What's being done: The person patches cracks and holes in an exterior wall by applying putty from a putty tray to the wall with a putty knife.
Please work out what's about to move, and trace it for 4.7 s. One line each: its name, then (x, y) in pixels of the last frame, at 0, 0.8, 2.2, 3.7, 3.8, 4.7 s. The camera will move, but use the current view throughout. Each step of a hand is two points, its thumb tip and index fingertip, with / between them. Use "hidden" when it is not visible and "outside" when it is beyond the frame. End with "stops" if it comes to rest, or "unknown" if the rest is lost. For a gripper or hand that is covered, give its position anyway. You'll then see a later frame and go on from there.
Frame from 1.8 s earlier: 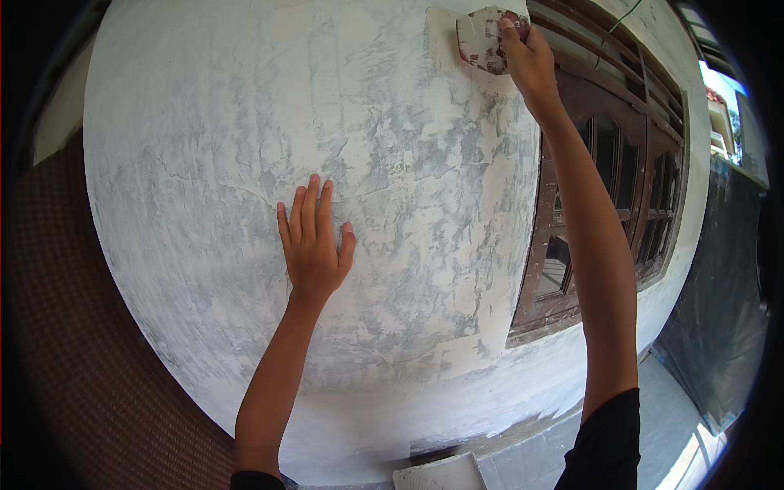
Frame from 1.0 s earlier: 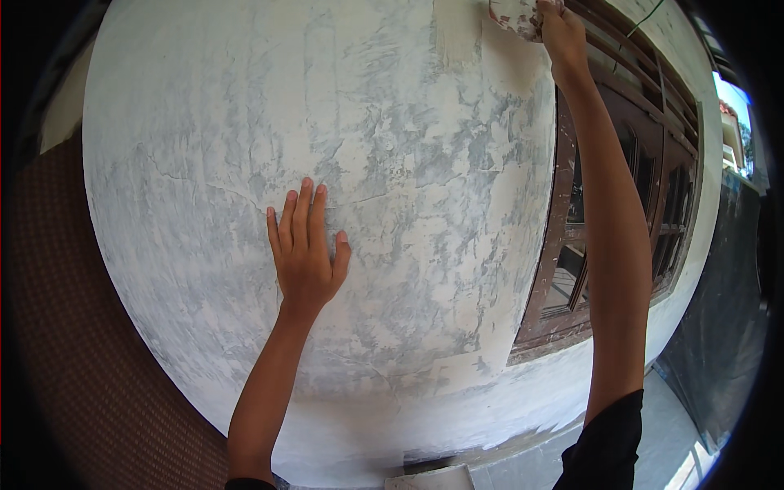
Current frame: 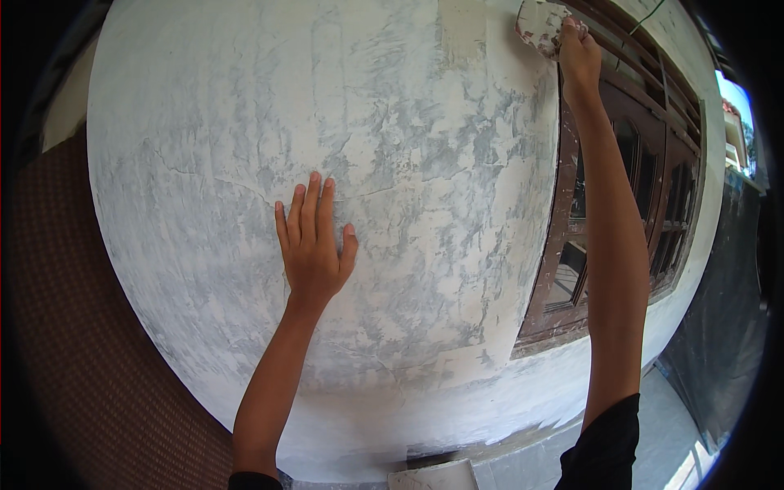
putty-smeared red putty knife: (546, 27) (497, 25) (495, 43) (477, 11) (461, 15) (498, 39)
right hand: (562, 20)/(553, 29) (516, 9)/(520, 23) (515, 24)/(523, 40) outside/(510, 11) outside/(487, 8) (518, 24)/(523, 34)

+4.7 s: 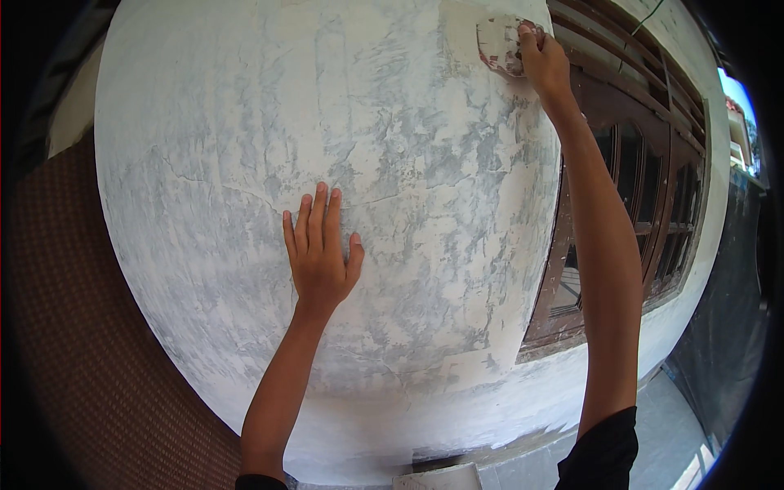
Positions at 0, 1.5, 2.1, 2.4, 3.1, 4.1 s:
putty-smeared red putty knife: (506, 45) (487, 36) (562, 59) (538, 59) (489, 65) (503, 384)
right hand: (526, 30)/(531, 40) (510, 16)/(513, 28) (573, 44)/(572, 55) (551, 45)/(559, 56) (516, 44)/(513, 51) (517, 370)/(511, 367)

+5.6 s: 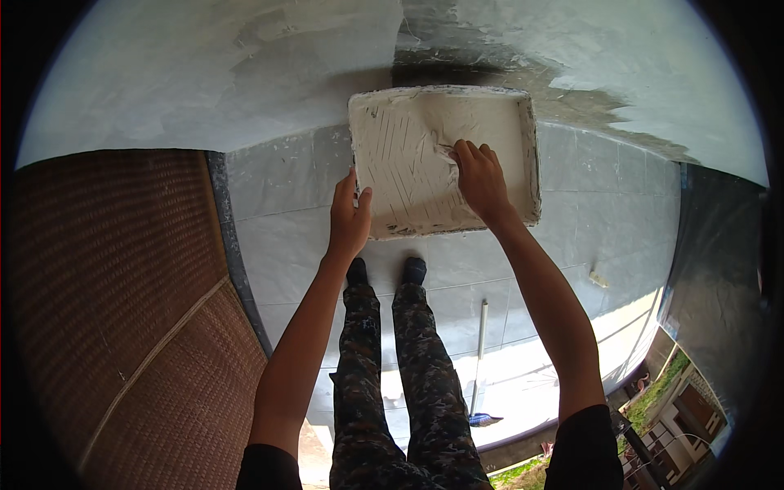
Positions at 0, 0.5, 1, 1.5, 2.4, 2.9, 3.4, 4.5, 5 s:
putty-smeared red putty knife: (448, 152) (435, 210) (433, 211) (458, 202) hidden hidden hidden hidden hidden
right hand: (455, 155)/(458, 155) (450, 212)/(443, 205) (434, 209)/(433, 201) (445, 191)/(444, 190) unknown

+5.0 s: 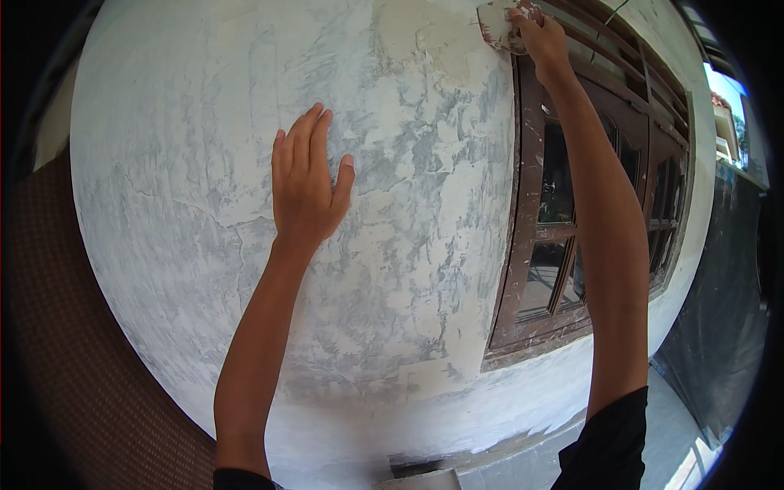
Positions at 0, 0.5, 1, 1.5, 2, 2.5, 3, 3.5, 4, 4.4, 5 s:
putty-smeared red putty knife: (507, 26) (523, 36) (535, 38) (521, 25) (510, 14) (487, 29) (455, 48) (442, 35) (487, 26) (471, 30) (537, 36)
right hand: (509, 16)/(508, 24) (522, 23)/(531, 31) (536, 30)/(545, 41) (520, 12)/(528, 23) outside/(516, 8) (497, 13)/(501, 19) (473, 27)/(481, 30) (453, 19)/(464, 28) (490, 14)/(506, 23) (480, 17)/(493, 25) (533, 25)/(539, 36)

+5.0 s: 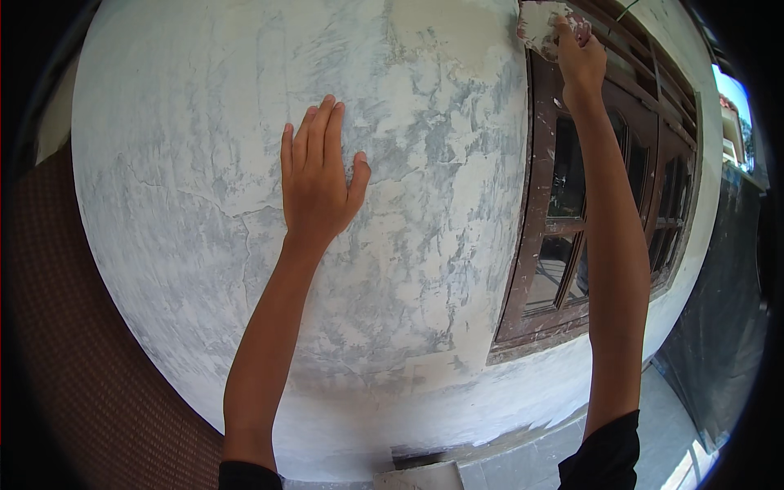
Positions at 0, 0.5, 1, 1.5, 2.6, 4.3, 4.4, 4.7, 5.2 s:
putty-smeared red putty knife: (549, 29) (461, 40) (496, 51) (535, 28) (477, 37) (527, 30) (533, 27) (483, 34) (553, 56)
right hand: (545, 18)/(550, 29) (481, 21)/(495, 28) (505, 34)/(519, 43) (529, 11)/(535, 21) (503, 18)/(512, 28) (507, 15)/(522, 27) (512, 11)/(526, 25) (492, 17)/(507, 30) (552, 42)/(559, 58)

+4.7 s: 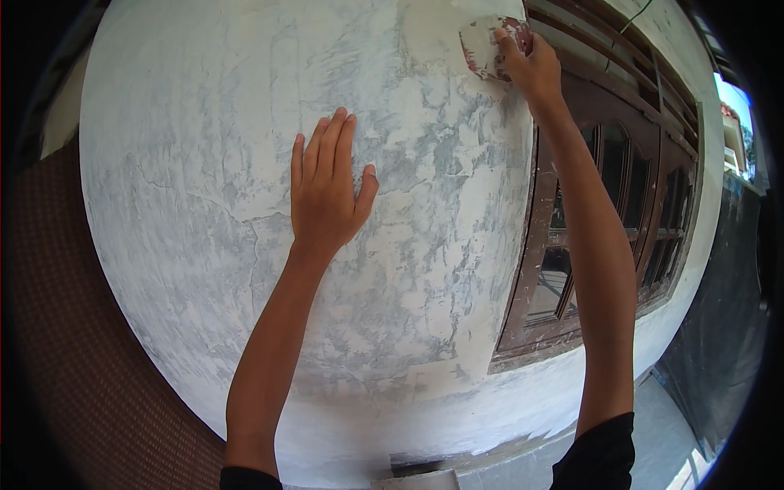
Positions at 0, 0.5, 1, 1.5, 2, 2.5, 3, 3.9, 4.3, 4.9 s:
putty-smeared red putty knife: (494, 48) (561, 71) (562, 101) (484, 318) (444, 485) (416, 487) outside outside outside (435, 459)
right hand: (503, 32)/(517, 44) (560, 58)/(566, 73) (567, 93)/(565, 98) (497, 310)/(494, 305) (449, 478)/(452, 481) (419, 489)/(420, 489) outside outside outside (441, 454)/(434, 444)

